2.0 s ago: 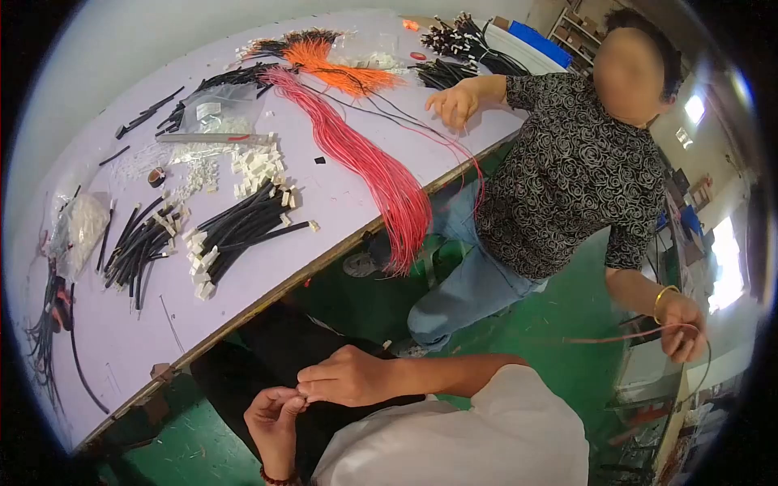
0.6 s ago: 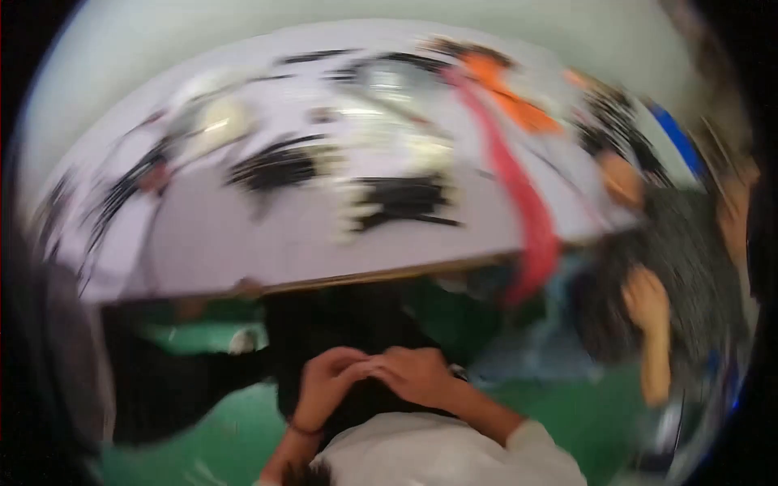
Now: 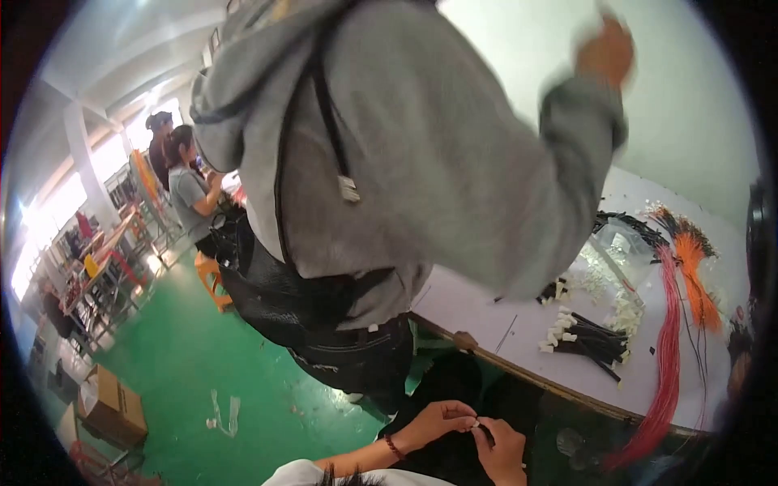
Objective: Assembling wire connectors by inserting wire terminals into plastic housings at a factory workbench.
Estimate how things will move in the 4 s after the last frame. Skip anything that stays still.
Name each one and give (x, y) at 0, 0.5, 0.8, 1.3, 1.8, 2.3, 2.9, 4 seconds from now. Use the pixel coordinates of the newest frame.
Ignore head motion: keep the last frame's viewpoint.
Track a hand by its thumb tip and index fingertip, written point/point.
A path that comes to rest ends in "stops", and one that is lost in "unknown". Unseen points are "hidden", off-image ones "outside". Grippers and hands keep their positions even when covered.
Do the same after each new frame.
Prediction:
short black sleeved cable with white connector: (486, 434) (482, 443) (478, 448) (486, 439) (488, 444) (488, 446) (492, 448) (494, 436)
left hand: (471, 420)/(476, 415) (469, 428)/(471, 426) (464, 435)/(466, 433) (456, 423)/(459, 423) (456, 434)/(460, 432) (455, 435)/(457, 434) (461, 436)/(464, 436) (471, 438)/(473, 436)
right hand: (476, 427)/(480, 419) (470, 438)/(475, 433) (465, 444)/(470, 439) (532, 418)/(538, 415) (680, 432)/(696, 424) (675, 430)/(693, 420) (655, 401)/(676, 388) unknown

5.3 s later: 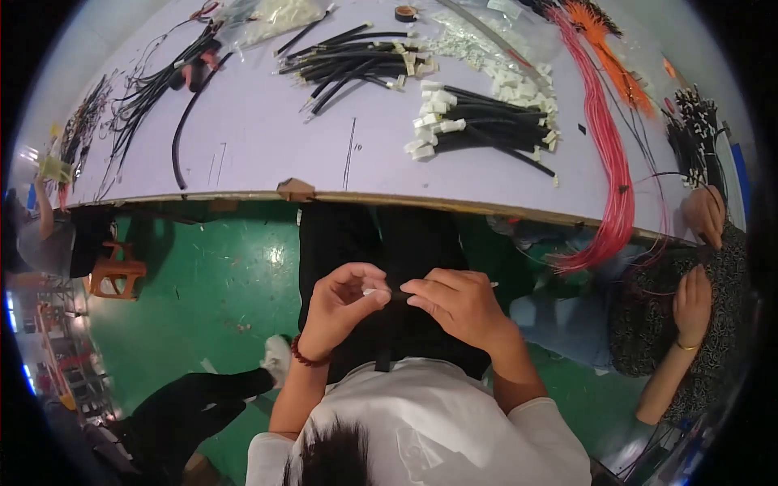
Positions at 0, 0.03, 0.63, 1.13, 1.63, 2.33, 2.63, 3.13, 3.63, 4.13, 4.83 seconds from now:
short black sleeved cable with yellow wires: hidden hidden hidden (358, 68) (347, 189) (410, 300) (416, 279) (415, 295) (435, 292) (470, 308) (435, 309)
left hand: (384, 294)/(380, 273) (387, 295)/(383, 271) (311, 134)/(310, 117) (307, 137)/(309, 131) (290, 158)/(314, 151) (387, 281)/(389, 279) (389, 271)/(401, 266) (390, 274)/(400, 273) (415, 294)/(416, 285) (416, 321)/(408, 313) (420, 341)/(426, 344)
right hand: (412, 305)/(411, 287) (417, 303)/(415, 286) (461, 85)/(459, 66) (383, 70)/(386, 68) (404, 221)/(414, 206) (408, 308)/(410, 295) (421, 289)/(418, 277) (418, 298)/(414, 290) (435, 297)/(432, 291) (439, 312)/(439, 310) (444, 318)/(437, 314)

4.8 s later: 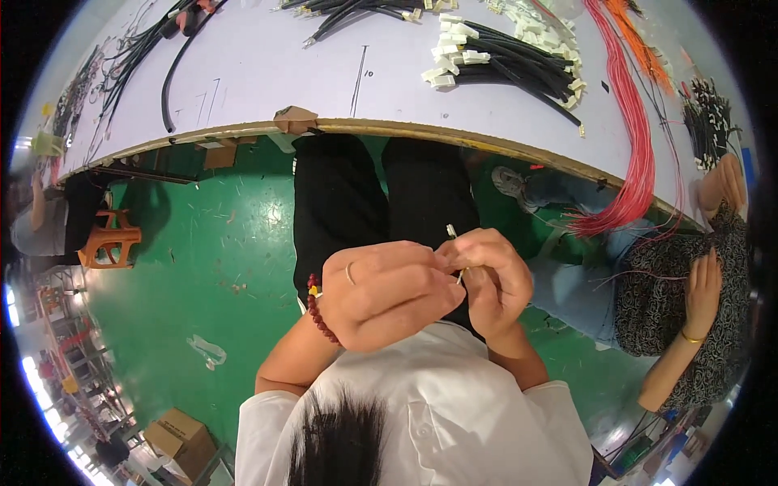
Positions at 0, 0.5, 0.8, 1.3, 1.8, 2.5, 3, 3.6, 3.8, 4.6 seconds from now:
short black sleeved cable with yellow wires: (457, 253) (508, 242) (527, 249) (530, 250) (463, 257) (467, 263) (465, 263) (456, 259) (447, 255) (460, 257)
left hand: (438, 290)/(449, 293) (448, 281)/(436, 275) (448, 284)/(431, 274) (446, 298)/(431, 289) (420, 299)/(411, 293) (424, 285)/(425, 296) (427, 288)/(418, 311) (422, 284)/(406, 302) (418, 278)/(406, 268) (414, 263)/(389, 228)
right hand: (466, 265)/(459, 259) (465, 268)/(469, 266) (473, 273)/(476, 276) (462, 279)/(466, 287) (456, 265)/(485, 234) (486, 247)/(483, 245) (477, 253)/(477, 249) (468, 253)/(470, 246) (462, 251)/(459, 242) (442, 262)/(438, 242)

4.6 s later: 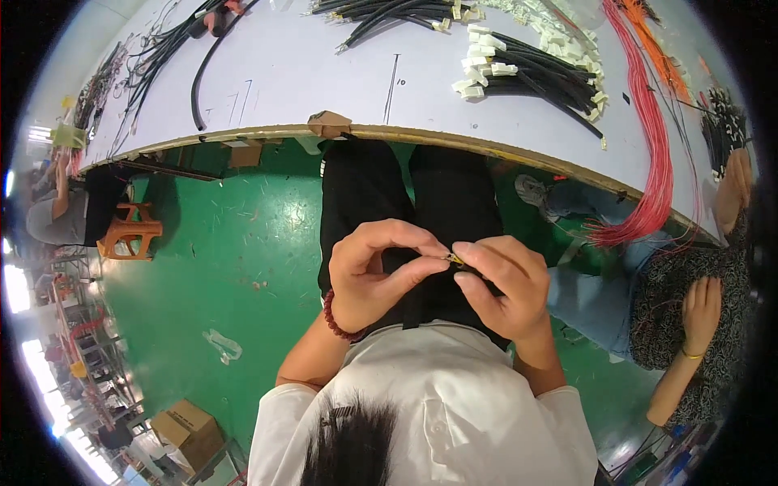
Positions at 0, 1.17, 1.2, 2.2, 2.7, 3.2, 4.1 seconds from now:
short black sleeved cable with yellow wires: (486, 264) (506, 271) (506, 270) (486, 269) (497, 258) (493, 256) (567, 189)
left hand: (441, 268)/(420, 234) (449, 295)/(435, 280) (449, 293)/(437, 277) (447, 259)/(449, 257) (456, 242)/(455, 216) (455, 243)/(456, 243) (525, 15)/(537, 11)
right hand: (468, 269)/(466, 248) (474, 274)/(470, 273) (474, 273)/(471, 271) (470, 274)/(466, 262) (483, 256)/(483, 253) (479, 253)/(481, 248) (571, 191)/(571, 191)

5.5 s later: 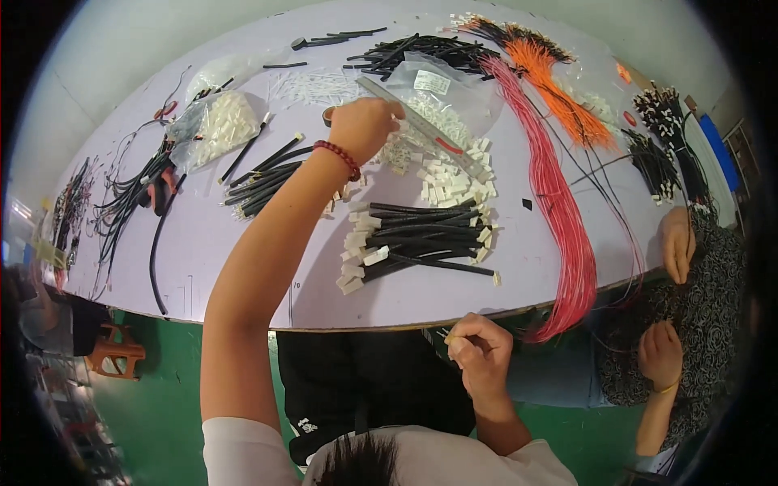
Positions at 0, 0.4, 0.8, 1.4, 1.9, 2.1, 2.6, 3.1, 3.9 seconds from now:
short black sleeved cable with yellow wires: (447, 339) (443, 336) (447, 338) (448, 338) (464, 336) (452, 344) (417, 407) (410, 420) (400, 424)
white plastic connector housing: hidden hidden hidden hidden (436, 161) (404, 373) (382, 397) (370, 412) (363, 416)
left hand: (390, 122)/(392, 116) (374, 128)/(374, 121) (370, 120)/(370, 110) (421, 169)/(428, 163) (418, 181)/(428, 167) (398, 372)/(412, 363) (383, 407)/(382, 392) (368, 421)/(369, 400) (357, 420)/(362, 415)
right hand: (454, 342)/(453, 341) (455, 334)/(454, 334) (459, 336)/(459, 336) (459, 334)/(458, 334) (469, 338)/(468, 337) (462, 351)/(460, 351) (410, 406)/(411, 407) (402, 420)/(403, 423) (391, 426)/(395, 425)

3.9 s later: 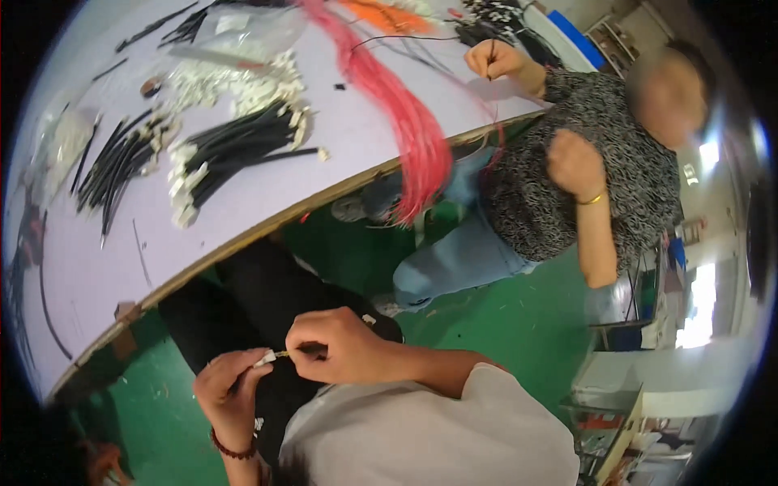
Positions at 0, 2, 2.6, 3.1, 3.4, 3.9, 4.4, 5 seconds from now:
short black sleeved cable with yellow wires: (306, 351) (303, 343) (294, 350) (290, 326) (296, 329) (267, 317) (244, 273) (245, 276)
white plastic connector housing: (265, 358) (272, 355) (264, 362) (259, 341) (269, 342) (234, 333) (191, 305) (208, 306)
left hand: (264, 367)/(261, 357) (271, 357)/(271, 350) (266, 363)/(265, 357) (259, 346)/(261, 332) (270, 347)/(265, 335) (238, 337)/(234, 323) (195, 302)/(196, 299) (206, 301)/(215, 287)
right hand: (299, 357)/(301, 353) (291, 355)/(293, 348) (284, 366)/(280, 359) (280, 335)/(279, 335) (279, 333)/(279, 333) (254, 320)/(234, 301) (218, 82)/(213, 78) (215, 96)/(221, 85)

